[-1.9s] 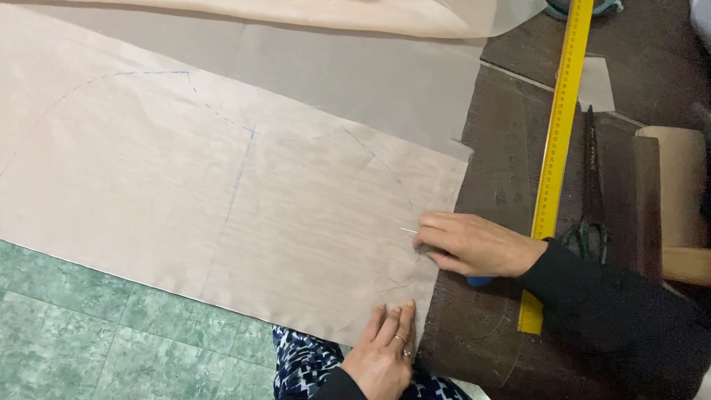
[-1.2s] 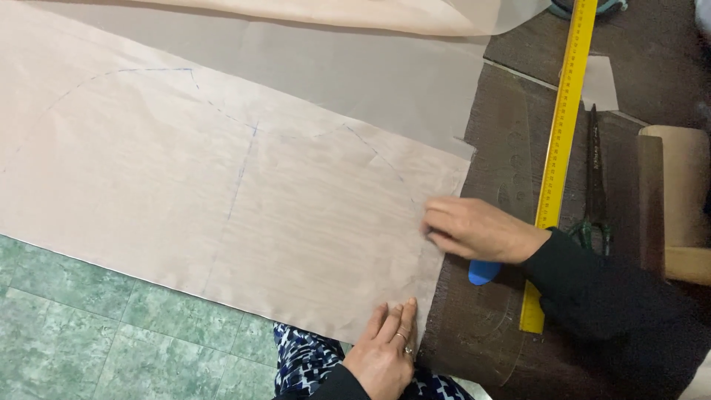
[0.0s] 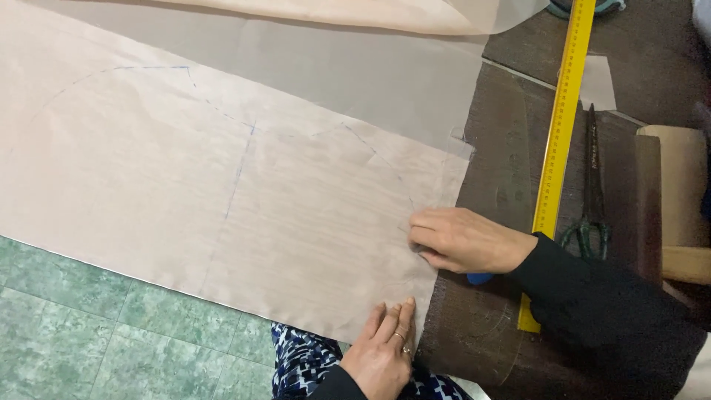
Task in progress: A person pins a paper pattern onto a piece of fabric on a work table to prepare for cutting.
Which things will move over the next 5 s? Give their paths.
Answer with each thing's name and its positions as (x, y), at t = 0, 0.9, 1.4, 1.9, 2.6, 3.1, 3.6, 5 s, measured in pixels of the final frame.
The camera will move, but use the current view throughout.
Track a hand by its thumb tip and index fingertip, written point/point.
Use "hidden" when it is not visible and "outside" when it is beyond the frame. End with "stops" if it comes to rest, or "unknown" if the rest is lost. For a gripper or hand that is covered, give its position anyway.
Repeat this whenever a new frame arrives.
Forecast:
sewing needle with thread: (407, 230) (445, 182) (462, 140) (482, 122) (487, 111) (490, 106) (483, 115) (644, 157)
left hand: (409, 347)/(415, 309) (410, 350)/(416, 313) (410, 350)/(414, 313) (410, 350)/(414, 312) (409, 350)/(414, 312) (408, 352)/(413, 312) (410, 349)/(415, 312) (336, 196)/(342, 197)
right hand: (425, 248)/(425, 248) (450, 206)/(449, 206) (472, 168)/(471, 168) (481, 150)/(479, 148) (487, 140)/(484, 138) (489, 134)/(485, 133) (483, 126)/(478, 121) (611, 182)/(612, 172)

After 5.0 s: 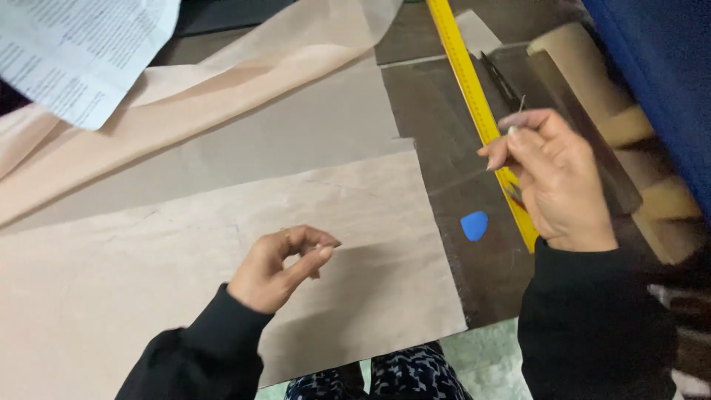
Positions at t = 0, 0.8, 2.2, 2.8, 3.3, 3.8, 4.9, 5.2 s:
sewing needle with thread: (521, 107) (451, 262) (429, 250) stops
left hand: (331, 253)/(335, 249) (244, 297)/(251, 275) (392, 285)/(407, 245) (404, 291)/(418, 250) (403, 292)/(418, 251) (400, 294)/(415, 257) stops
right hand: (512, 134)/(508, 127) (454, 265)/(452, 268) (434, 260)/(434, 265) (433, 264)/(433, 265) (433, 264)/(430, 264) (432, 263)/(430, 258) stops

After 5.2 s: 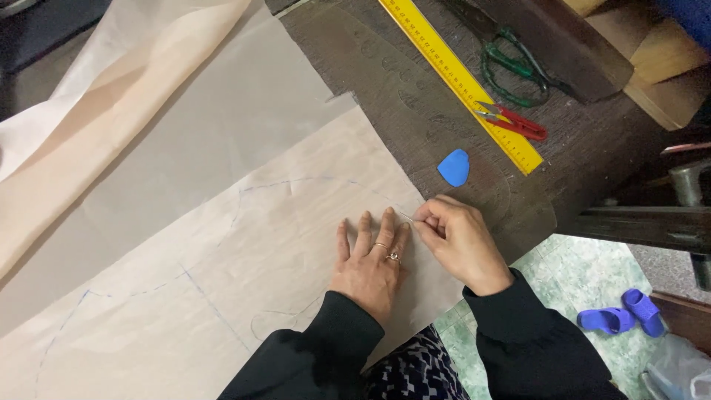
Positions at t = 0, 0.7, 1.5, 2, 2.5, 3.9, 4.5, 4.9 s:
sewing needle with thread: (407, 217) (406, 214) (405, 214) (403, 213) (402, 213) (400, 211) (386, 194) (383, 199)
right hand: (421, 226)/(416, 224) (420, 224)/(416, 220) (417, 223)/(414, 219) (414, 220)/(413, 216) (414, 220)/(412, 214) (415, 222)/(416, 215) (394, 198)/(395, 192) (390, 198)/(393, 195)

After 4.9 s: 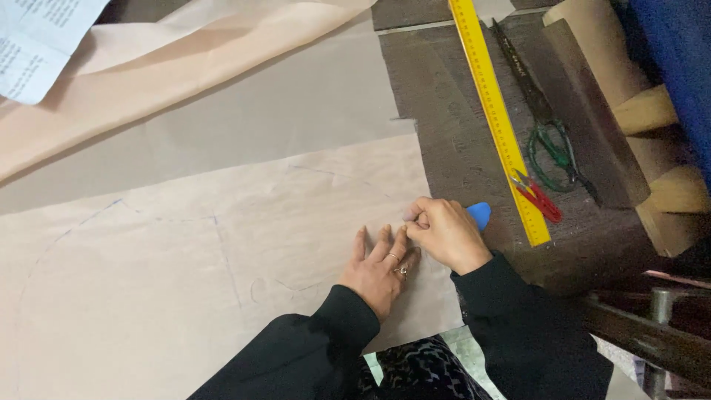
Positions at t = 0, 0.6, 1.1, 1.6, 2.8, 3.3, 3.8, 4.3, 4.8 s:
sewing needle with thread: (404, 221) (384, 203) (378, 209) (380, 213) (385, 209) (369, 134) (380, 175) (387, 207) (383, 144)
left hand: (392, 282)/(415, 254) (394, 279)/(415, 255) (394, 277)/(410, 256) (429, 309)/(427, 271) (458, 313)/(452, 266) stops
right hand: (411, 223)/(413, 221) (389, 204)/(393, 204) (389, 210)/(385, 207) (387, 215)/(380, 214) (390, 209)/(394, 214) (374, 130)/(376, 132) (393, 166)/(386, 177) (408, 218)/(409, 216) (398, 163)/(401, 162)

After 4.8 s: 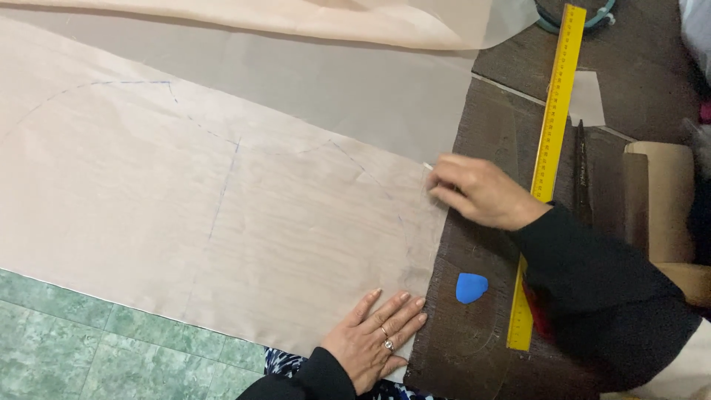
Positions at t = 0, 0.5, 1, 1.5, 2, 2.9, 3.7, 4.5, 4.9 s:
sewing needle with thread: (429, 167) (455, 123) (438, 156) (397, 228) (400, 222) (430, 168) (426, 241) (408, 270) (416, 265)
left hand: (407, 366)/(426, 315) (406, 366)/(426, 315) (407, 365)/(425, 315) (408, 365)/(426, 315) (406, 365)/(425, 316) (406, 366)/(425, 316) (400, 343)/(409, 298) (397, 310)/(409, 281) (398, 314)/(408, 284)
right hand: (432, 192)/(435, 193) (453, 149)/(458, 149) (442, 187)/(434, 179) (412, 244)/(410, 245) (407, 236)/(412, 238) (437, 176)/(437, 178) (429, 249)/(429, 251) (411, 276)/(417, 272) (422, 268)/(423, 267)

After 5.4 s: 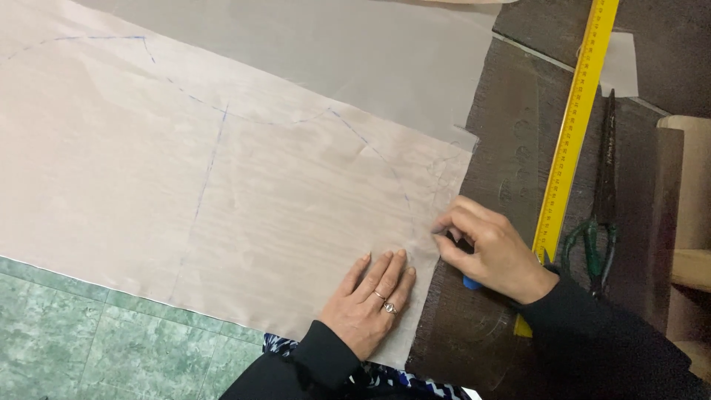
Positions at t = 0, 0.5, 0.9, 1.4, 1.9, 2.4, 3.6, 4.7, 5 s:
sewing needle with thread: (434, 232) (414, 251) (428, 247) (421, 256) (417, 248) (414, 250) (410, 265) (422, 250) (437, 224)
left hand: (400, 300)/(414, 269) (403, 298)/(414, 267) (401, 298)/(415, 268) (415, 271)/(403, 255) (408, 263)/(400, 267) (393, 269)/(391, 267) (402, 272)/(396, 270) (403, 260)/(402, 260) (401, 281)/(395, 258)
right hand: (437, 239)/(436, 236) (420, 255)/(422, 253) (431, 252)/(435, 251) (426, 259)/(431, 260) (422, 253)/(420, 251) (425, 256)/(416, 252) (415, 267)/(419, 267) (423, 254)/(426, 254) (439, 233)/(432, 228)

